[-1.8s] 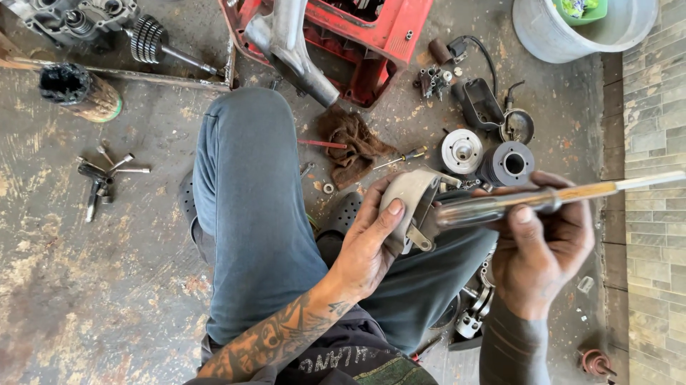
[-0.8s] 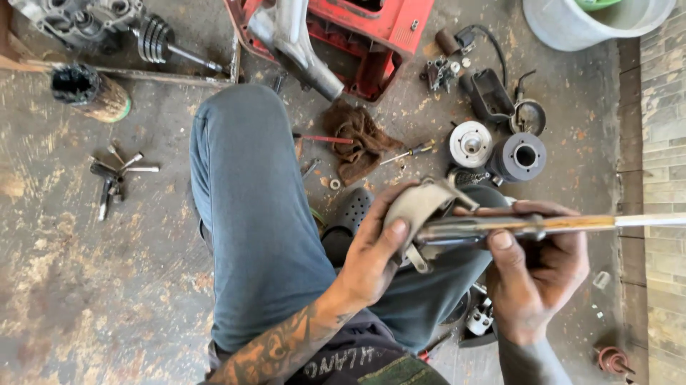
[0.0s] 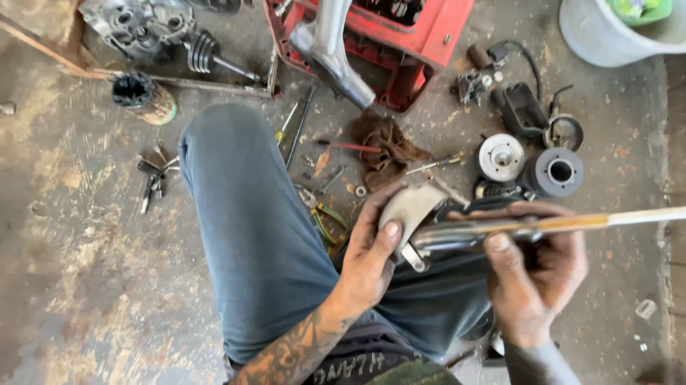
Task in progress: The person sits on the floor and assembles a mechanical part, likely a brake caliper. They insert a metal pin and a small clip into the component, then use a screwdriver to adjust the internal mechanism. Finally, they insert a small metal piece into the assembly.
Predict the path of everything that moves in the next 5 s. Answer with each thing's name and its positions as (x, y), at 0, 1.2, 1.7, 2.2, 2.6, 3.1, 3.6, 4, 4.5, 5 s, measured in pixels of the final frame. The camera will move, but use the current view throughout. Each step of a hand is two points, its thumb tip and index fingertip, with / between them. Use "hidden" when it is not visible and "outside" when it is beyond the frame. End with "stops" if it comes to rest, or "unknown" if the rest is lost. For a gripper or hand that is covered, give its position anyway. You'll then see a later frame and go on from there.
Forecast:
silver metal housing with round pulley plate: (413, 219) (378, 220) (344, 199) (345, 163) (332, 152) (312, 153) (283, 156) (304, 150) (332, 154) (348, 143)
long screwdriver with amber and metal handle: (536, 228) (491, 233) (522, 188) (407, 166) (379, 168) (365, 175) (357, 190) (360, 195) (395, 170) (410, 168)
left hand: (396, 226)/(403, 187) (359, 227)/(366, 185) (305, 193)/(338, 173) (314, 163)/(336, 129) (299, 139)/(332, 117) (278, 136)/(318, 110) (247, 138)/(283, 105) (259, 146)/(303, 113) (301, 145)/(315, 117) (320, 130)/(338, 108)
right hand: (501, 240)/(527, 210) (451, 236)/(480, 210) (499, 194)/(524, 163) (354, 201)/(387, 188) (362, 184)/(364, 177) (335, 191)/(346, 164) (304, 211)/(363, 130) (326, 213)/(373, 129) (358, 177)/(373, 138) (361, 174)/(390, 141)

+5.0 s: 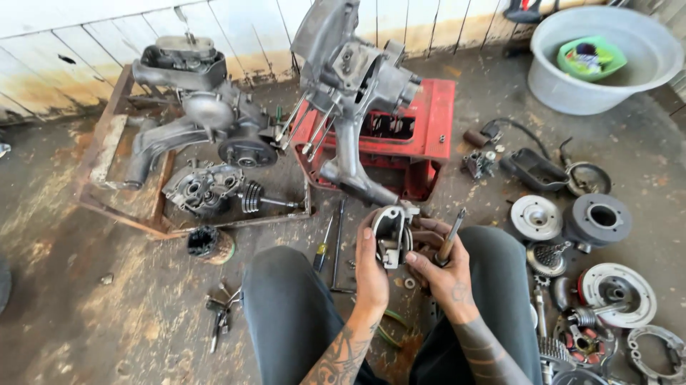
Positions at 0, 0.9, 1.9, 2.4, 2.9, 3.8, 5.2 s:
silver metal housing with round pulley plate: (391, 234) (379, 250) (366, 260) (324, 264) (261, 303) (269, 301) (285, 307)
long screwdriver with amber and metal handle: (449, 241) (422, 248) (407, 269) (427, 246) (399, 303) (387, 310) (379, 305)
left hand: (367, 230)/(375, 210) (351, 239)/(362, 220) (326, 254)/(348, 230) (293, 252)/(312, 245) (231, 293)/(246, 290) (250, 297)/(261, 288) (261, 305)/(277, 294)
right hand: (409, 257)/(424, 224) (403, 260)/(405, 234) (389, 290)/(397, 235) (419, 254)/(424, 234) (409, 317)/(406, 296) (402, 309)/(400, 300) (364, 277)/(366, 270)

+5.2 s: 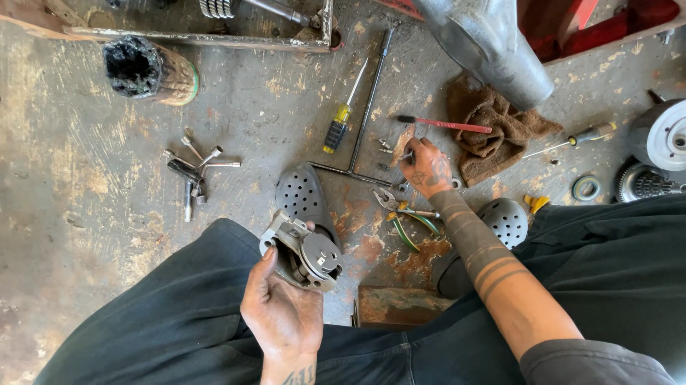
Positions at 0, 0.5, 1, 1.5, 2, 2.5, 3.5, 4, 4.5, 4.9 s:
silver metal housing with round pulley plate: (308, 255) (318, 264) (310, 271) (309, 269) (311, 267) (305, 236) (355, 249) (323, 253) (306, 225) (324, 232)
small dark metal lever piece: (383, 167) (383, 167) (383, 167) (383, 167) (383, 167) (383, 167) (383, 167) (383, 167) (372, 155) (368, 147)
left hand: (268, 257)/(291, 220) (272, 271)/(297, 225) (263, 281)/(292, 236) (263, 283)/(288, 235) (266, 280)/(292, 235) (261, 233)/(279, 205) (283, 232)/(327, 201) (247, 244)/(295, 203) (236, 215)/(273, 189) (254, 219)/(294, 193)
right hand: (405, 163)/(409, 153) (389, 171)/(398, 160) (394, 154)/(391, 143) (400, 146)/(396, 139) (396, 149)/(397, 144) (397, 150)/(403, 148) (440, 173)/(441, 159) (414, 170)/(405, 169) (373, 158)/(381, 151) (363, 149)/(368, 145)

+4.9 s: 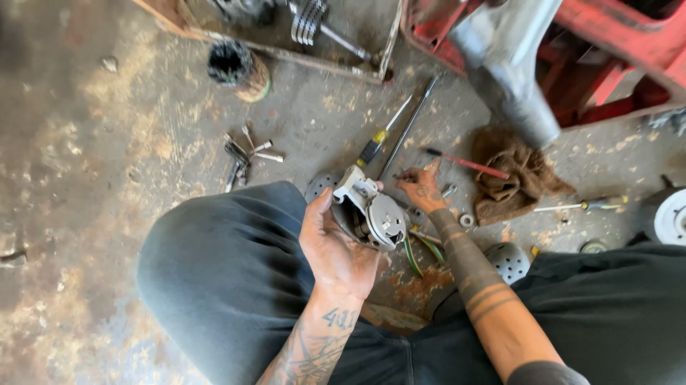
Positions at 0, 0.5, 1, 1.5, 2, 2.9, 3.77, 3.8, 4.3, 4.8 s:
silver metal housing with round pulley plate: (370, 213) (419, 246) (499, 318) (526, 341) (521, 333) (508, 323) (504, 315) (504, 314) (531, 363) (527, 380)
small dark metal lever piece: (403, 178) (513, 219) outside hidden outside outside outside outside outside outside
left hand: (322, 188)/(353, 179) (364, 211)/(404, 200) (448, 273)/(509, 258) (533, 372)/(545, 279) (522, 368)/(521, 254) (494, 313)/(518, 252) (489, 317)/(510, 278) (489, 316)/(509, 278) (515, 382)/(535, 279) outside/(515, 290)
right hand: (397, 181)/(402, 179) (504, 180)/(489, 182) (657, 318)/(621, 294) outside (667, 358)/(637, 349) (560, 358)/(554, 347) outside/(529, 372) outside/(530, 371) outside/(619, 359) outside

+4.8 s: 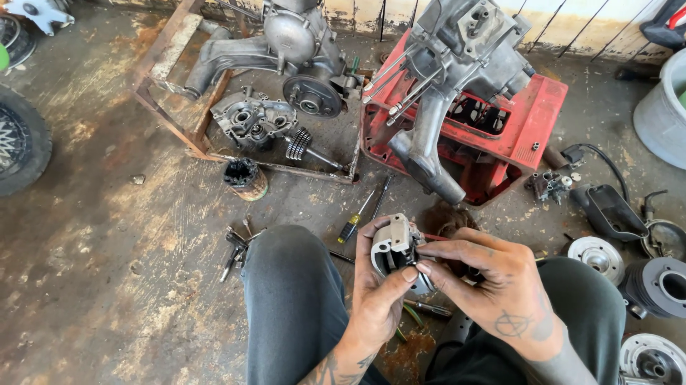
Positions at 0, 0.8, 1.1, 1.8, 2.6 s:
small dark metal lever piece: (414, 255) (419, 263) (417, 264) (417, 264) (405, 271)
left hand: (415, 276)/(391, 218) (397, 268)/(383, 222) (393, 271)/(384, 227) (400, 281)/(392, 225) (393, 274)/(405, 233)
right hand: (429, 272)/(425, 254) (422, 274)/(432, 259) (420, 277)/(431, 263) (416, 281)/(429, 269) (417, 290)/(415, 271)

